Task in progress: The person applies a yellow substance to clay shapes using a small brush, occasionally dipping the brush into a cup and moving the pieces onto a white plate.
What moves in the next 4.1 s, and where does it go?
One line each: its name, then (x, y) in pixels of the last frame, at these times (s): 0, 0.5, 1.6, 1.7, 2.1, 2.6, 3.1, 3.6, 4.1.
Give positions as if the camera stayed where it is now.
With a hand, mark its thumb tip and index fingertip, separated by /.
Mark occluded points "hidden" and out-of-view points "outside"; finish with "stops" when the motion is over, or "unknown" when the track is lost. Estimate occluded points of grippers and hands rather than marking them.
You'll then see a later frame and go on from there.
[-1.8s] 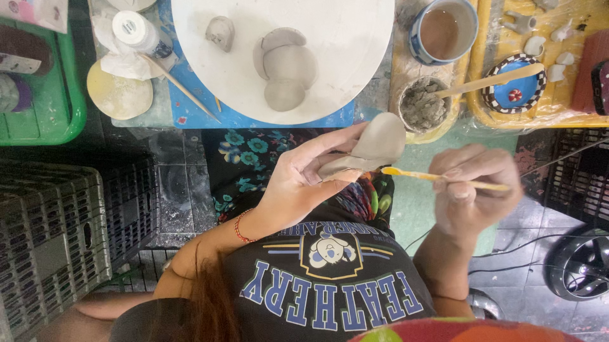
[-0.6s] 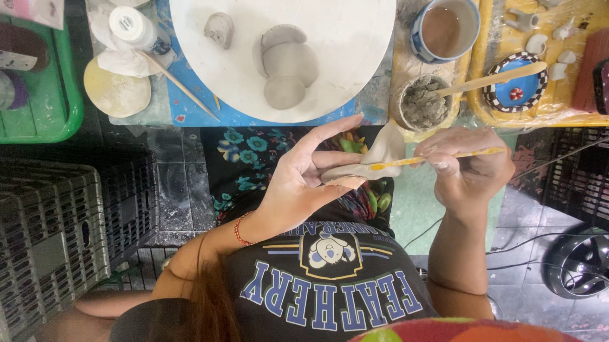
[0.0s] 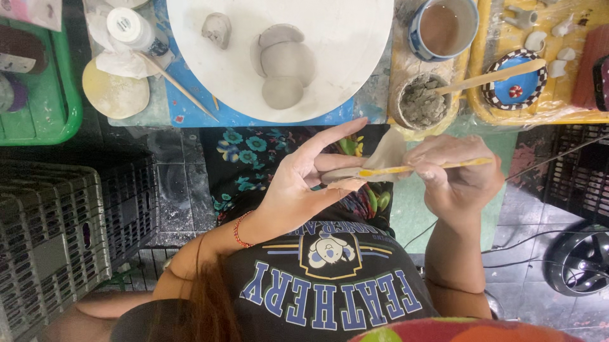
small yellow brush: (425, 167) (432, 167) (437, 163) (447, 159) (544, 79) (474, 43) (438, 154) (429, 153) (416, 143)
left hand: (359, 188)/(358, 121) (358, 192)/(359, 122) (359, 189)/(361, 123) (357, 189)/(362, 121) (356, 186)/(367, 135) (353, 184)/(369, 145) (354, 181)/(368, 140) (353, 185)/(366, 139) (351, 188)/(365, 149)
right hand: (423, 168)/(430, 162) (431, 166)/(434, 157) (439, 160)/(442, 154) (452, 156)/(456, 148) (524, 77)/(512, 79) (475, 51)/(476, 41) (465, 150)/(460, 147) (469, 143)/(463, 143) (415, 149)/(387, 142)

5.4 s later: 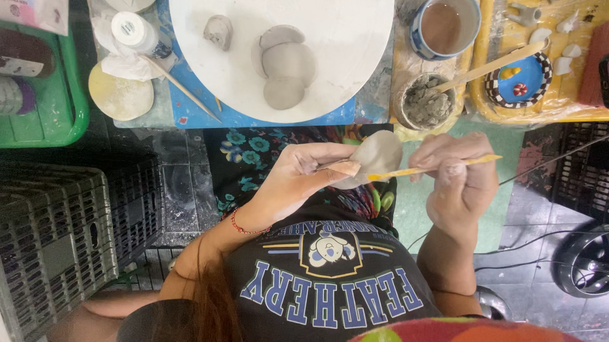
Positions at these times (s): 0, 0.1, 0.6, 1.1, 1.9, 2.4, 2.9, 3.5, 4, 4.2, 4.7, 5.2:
small yellow brush: (435, 168) (429, 164) (441, 168) (435, 137) hidden hidden (452, 13) outside outside (455, 2) (444, 66) (436, 118)
two-lobed clay slab: (367, 161) (369, 163) (367, 156) (364, 161) (339, 99) (380, 79) (359, 21) outside outside (318, 24) (337, 89) (346, 110)
left hand: (347, 173)/(361, 153) (348, 174)/(362, 153) (347, 168)/(360, 146) (341, 162)/(357, 146) (306, 119)/(328, 73) (315, 167)/(314, 83) (340, 38)/(348, 10) outside outside (322, 40)/outside (324, 85)/(354, 60) (345, 121)/(353, 87)
right hand: (453, 161)/(439, 157) (450, 159)/(438, 153) (457, 167)/(445, 153) (452, 131)/(436, 135) (347, 135)/(366, 130) (408, 87)/(417, 78) (402, 22)/(415, 15) outside outside outside (446, 41)/(445, 33) (468, 124)/(459, 108)

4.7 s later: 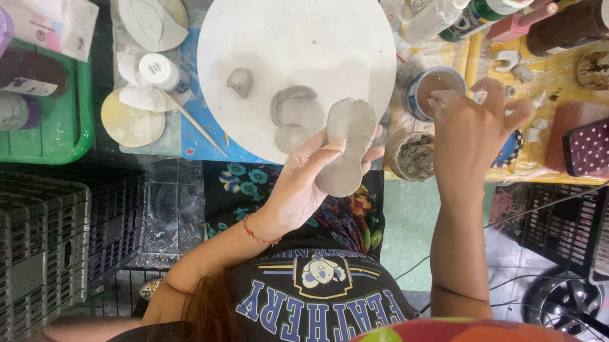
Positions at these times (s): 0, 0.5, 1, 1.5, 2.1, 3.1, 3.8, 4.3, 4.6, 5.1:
small yellow brush: (441, 143) (431, 183) (419, 184) (406, 177) (369, 165) (352, 159) (346, 160) (336, 157) (338, 155) (342, 132)
two-lobed clay slab: (347, 146) (353, 164) (353, 166) (349, 162) (324, 169) (305, 180) (294, 174) (292, 170) (290, 170) (287, 161)
left hand: (337, 143)/(363, 121) (352, 173)/(359, 143) (350, 172)/(357, 141) (339, 166)/(343, 139) (316, 157)/(330, 118) (305, 145)/(314, 109) (295, 142)/(303, 105) (292, 145)/(302, 101) (285, 146)/(299, 95) (280, 143)/(296, 96)
right hand: (438, 109)/(437, 102) (459, 194)/(450, 175) (448, 196)/(438, 182) (430, 192)/(428, 185) (383, 171)/(386, 159) (353, 163)/(360, 160) (347, 162)/(352, 161) (339, 163)/(344, 160) (343, 162)/(348, 160) (342, 146)/(348, 146)

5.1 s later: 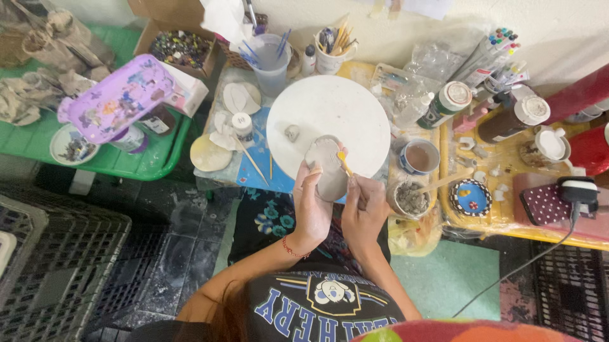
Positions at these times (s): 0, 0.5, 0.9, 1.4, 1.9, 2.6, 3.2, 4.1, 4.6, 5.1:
small yellow brush: (352, 176) (352, 175) (358, 178) (373, 207) (373, 207) (356, 168) (346, 209) (397, 179) (413, 180) (414, 180)
two-lobed clay slab: (327, 168) (320, 163) (324, 161) (327, 108) (322, 135) (332, 124) stops
small round clay disc: (315, 175) (315, 175) (315, 175) (315, 175) (315, 175) (315, 175) (319, 187) (353, 164) (364, 164) (374, 165)
left hand: (316, 171)/(326, 147) (316, 156)/(324, 139) (318, 156)/(329, 138) (333, 108)/(341, 103) (330, 132)/(332, 114) (318, 183)/(307, 158) (299, 163)/(297, 131) (356, 171)/(346, 171) (368, 170)/(370, 170) (367, 175)/(364, 177)
right hand: (352, 185)/(356, 186) (357, 182)/(359, 184) (365, 186)/(367, 188) (376, 211)/(379, 212) (376, 210)/(384, 208) (333, 178)/(348, 164) (324, 204)/(348, 197) (365, 173)/(375, 178) (379, 174)/(388, 185) (380, 171)/(392, 180)

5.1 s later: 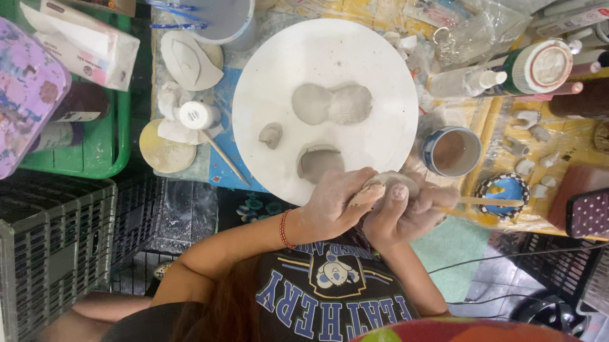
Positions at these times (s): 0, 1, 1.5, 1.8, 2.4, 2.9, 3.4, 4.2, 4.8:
small yellow brush: (452, 211) (445, 199) (442, 194) (449, 158) (426, 107) (423, 110) (435, 135) (451, 151) (442, 202)
small round clay disc: (392, 186) (401, 199) (384, 188) (377, 145) (378, 108) (382, 107) (387, 111) (350, 174) (324, 167)
left hand: (379, 193)/(375, 187) (394, 220)/(386, 206) (382, 184)/(373, 171) (381, 138)/(370, 127) (348, 117)/(352, 83) (333, 117)/(369, 107) (336, 118)/(378, 95) (338, 198)/(350, 176) (325, 186)/(303, 108)
right hand: (401, 186)/(416, 196) (413, 197)/(429, 209) (392, 187)/(419, 196) (393, 147)/(421, 162) (386, 112)/(399, 109) (383, 112)/(403, 109) (394, 122)/(411, 124) (458, 154)/(461, 162) (439, 200)/(446, 200)

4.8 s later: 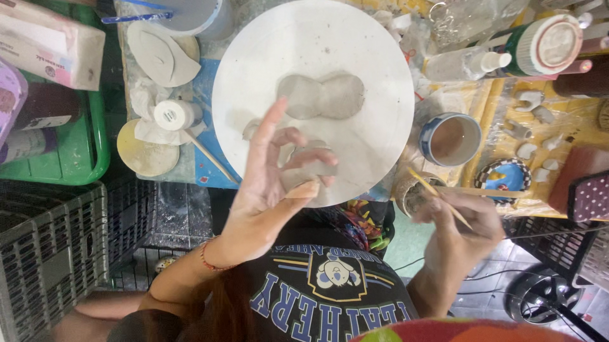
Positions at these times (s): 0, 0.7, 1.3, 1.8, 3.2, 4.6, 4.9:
small yellow brush: (441, 199) (385, 118) (390, 114) (393, 132) (389, 144) (432, 198) (426, 210)
small round clay disc: (306, 178) (311, 115) (314, 112) (316, 114) (316, 113) (365, 190) (368, 197)
left hand: (313, 192)/(285, 107) (315, 119)/(329, 56) (320, 114)/(337, 62) (319, 108)/(340, 68) (322, 111)/(343, 67) (361, 209)/(374, 178) (363, 208)/(376, 188)
right hand: (437, 196)/(444, 196) (384, 130)/(385, 116) (392, 125)/(390, 117) (395, 141)/(395, 130) (392, 150)/(390, 141) (432, 199)/(438, 193) (422, 210)/(431, 206)

